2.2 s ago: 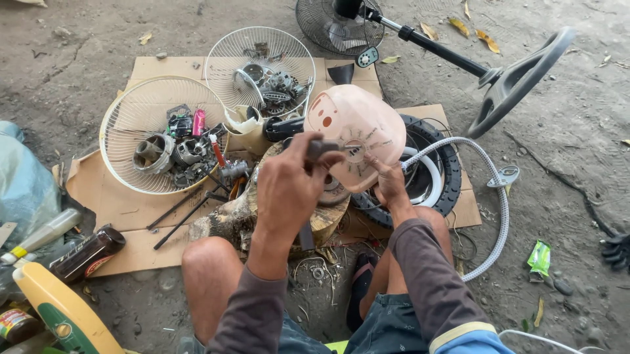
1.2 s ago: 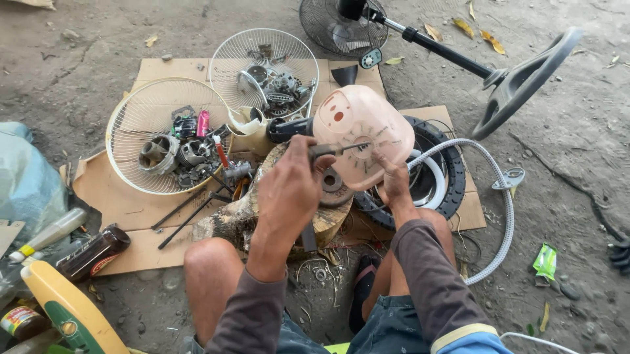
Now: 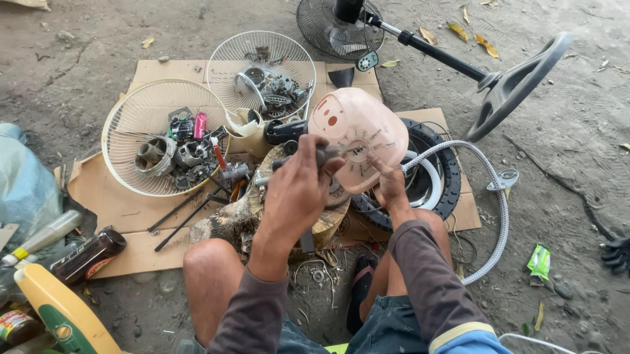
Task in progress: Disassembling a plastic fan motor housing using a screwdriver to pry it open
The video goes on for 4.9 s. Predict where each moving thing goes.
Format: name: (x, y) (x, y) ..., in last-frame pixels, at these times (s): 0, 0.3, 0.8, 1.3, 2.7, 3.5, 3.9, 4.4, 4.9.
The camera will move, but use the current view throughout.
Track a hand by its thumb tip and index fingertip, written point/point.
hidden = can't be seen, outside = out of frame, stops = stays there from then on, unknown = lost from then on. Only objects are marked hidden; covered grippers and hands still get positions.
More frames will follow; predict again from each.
pink plastic motor housing: (358, 137) (355, 138) (354, 138) (356, 136) (359, 126) (362, 115) (368, 119) stops
dark-handled screwdriver: (333, 152) (335, 160) (334, 155) (344, 154) (344, 128) (339, 134) (350, 134) stops
left hand: (342, 158)/(327, 146) (347, 165)/(343, 148) (342, 155)/(340, 136) (348, 160)/(357, 146) (332, 134)/(332, 107) (340, 145)/(318, 138) (342, 141)/(345, 129) (348, 149)/(350, 133) (355, 140)/(336, 123)
right hand: (370, 156)/(375, 147) (368, 156)/(371, 148) (364, 155)/(369, 146) (368, 151)/(372, 143) (365, 141)/(375, 133) (360, 141)/(370, 132) (369, 137)/(378, 129) stops

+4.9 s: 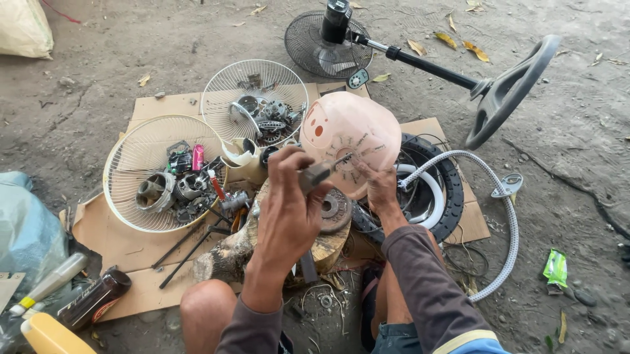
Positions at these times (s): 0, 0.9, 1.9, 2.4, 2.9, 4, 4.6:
dark-handled screwdriver: (325, 169) (324, 168) (317, 164) (315, 161) (318, 164) (325, 173) (321, 162)
left hand: (330, 174)/(311, 159) (316, 181)/(320, 170) (304, 169)/(293, 161) (310, 164)/(289, 156) (327, 170)/(311, 150) (347, 179)/(324, 166) (314, 169)/(310, 162)

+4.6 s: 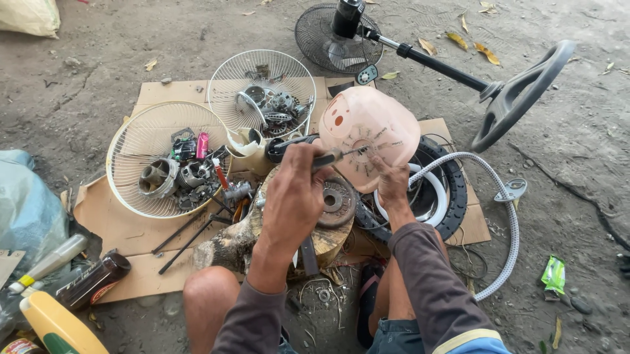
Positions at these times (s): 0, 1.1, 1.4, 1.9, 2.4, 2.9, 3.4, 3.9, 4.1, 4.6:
dark-handled screwdriver: (335, 156) (334, 155) (335, 156) (332, 157) (329, 156) (328, 156) (320, 160) (318, 162) (317, 161) (314, 158)
left hand: (327, 163)/(323, 156) (323, 156)/(313, 151) (321, 168)/(317, 152) (320, 168)/(312, 139) (307, 154)/(295, 153) (317, 158)/(302, 157) (304, 152)/(291, 159) (299, 151)/(285, 159) (303, 172)/(294, 159) (293, 166)/(283, 153)
right hand: (369, 154)/(382, 141) (370, 152)/(381, 141) (371, 153)/(383, 142) (371, 154)/(383, 143) (369, 155)/(383, 143) (369, 154)/(384, 142) (363, 155)/(375, 144) (358, 157)/(368, 149) stops

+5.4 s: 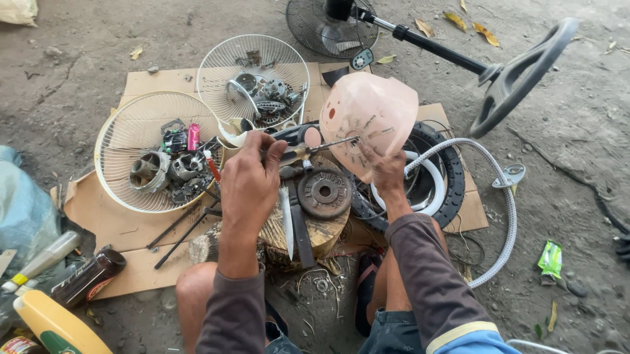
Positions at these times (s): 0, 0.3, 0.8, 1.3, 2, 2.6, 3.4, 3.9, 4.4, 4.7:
pink plastic motor housing: (368, 123) (368, 122) (370, 121) (370, 122) (364, 126) (360, 141) (338, 142) (338, 143) (335, 143) (342, 140)
dark-handled screwdriver: (308, 150) (307, 151) (311, 158) (312, 163) (316, 169) (363, 150) (358, 134) (357, 134) (354, 144) (321, 158)
left hand: (285, 140)/(275, 150) (281, 145)/(274, 149) (283, 149)/(279, 165) (290, 162)/(284, 185) (308, 185)/(303, 178) (361, 182)/(344, 171) (353, 146)/(343, 144) (353, 151)/(346, 140) (353, 158)/(342, 156) (319, 175)/(310, 179)
right hand: (354, 144)/(365, 138) (354, 144)/(365, 136) (358, 141)/(367, 133) (359, 140)/(366, 135) (362, 139)/(369, 133) (378, 150)/(378, 149) (364, 159)/(356, 151) (367, 154)/(364, 154) (362, 153)/(363, 153) (368, 152)/(367, 151)

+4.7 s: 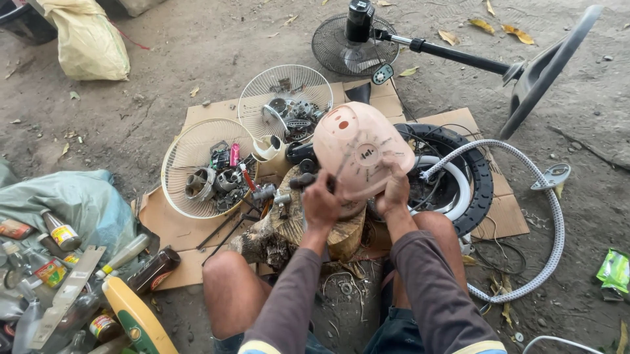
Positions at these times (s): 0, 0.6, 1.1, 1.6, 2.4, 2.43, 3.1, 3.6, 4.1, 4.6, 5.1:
pink plastic motor housing: (362, 149) (369, 147) (364, 146) (371, 146) (431, 95) (429, 98) (422, 122) (422, 118) (418, 125) (408, 131) (410, 128)
dark-handled screwdriver: (343, 165) (331, 174) (334, 183) (350, 186) (337, 159) (340, 162) (362, 175) (363, 178) stops
left hand: (341, 181)/(334, 184) (341, 192)/(338, 187) (347, 175)/(348, 187) (363, 194)/(361, 196) (342, 188)/(335, 162) (344, 189)/(335, 165) (353, 198)/(354, 180) (355, 200)/(355, 183) stops
right hand: (385, 159)/(387, 159) (383, 167)/(386, 157) (376, 179)/(374, 156) (389, 172)/(393, 154) (459, 118)/(460, 103) (453, 121)/(458, 106) (426, 146)/(434, 135) (423, 147)/(433, 133) (430, 139)/(438, 135) (407, 135)/(420, 140) (406, 135)/(422, 142)

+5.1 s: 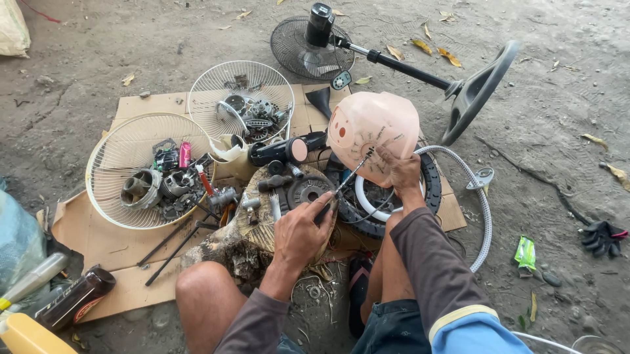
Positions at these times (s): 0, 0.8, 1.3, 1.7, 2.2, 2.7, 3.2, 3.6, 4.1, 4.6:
pink plastic motor housing: (373, 137) (362, 137) (360, 136) (360, 132) (353, 145) (357, 147) (358, 144) (357, 140) (339, 157) (315, 176)
dark-handled screwdriver: (339, 190) (322, 192) (322, 197) (320, 200) (317, 203) (319, 206) (318, 208) (318, 210) (304, 222) (276, 235)
left hand: (330, 212)/(332, 195) (309, 207)/(320, 204) (320, 211)/(319, 206) (319, 214)/(314, 203) (306, 216)/(313, 208) (307, 217)/(315, 207) (308, 220)/(318, 208) (312, 224)/(318, 215) (303, 241)/(295, 224) (268, 249)/(265, 239)
right hand: (370, 143)/(383, 150) (360, 151)/(366, 165) (363, 150)/(363, 156) (364, 155)/(364, 159) (359, 171)/(359, 164) (373, 179)/(369, 168) (372, 183)/(367, 169) (372, 182)/(369, 168) (344, 183)/(345, 175) (334, 167)/(319, 178)

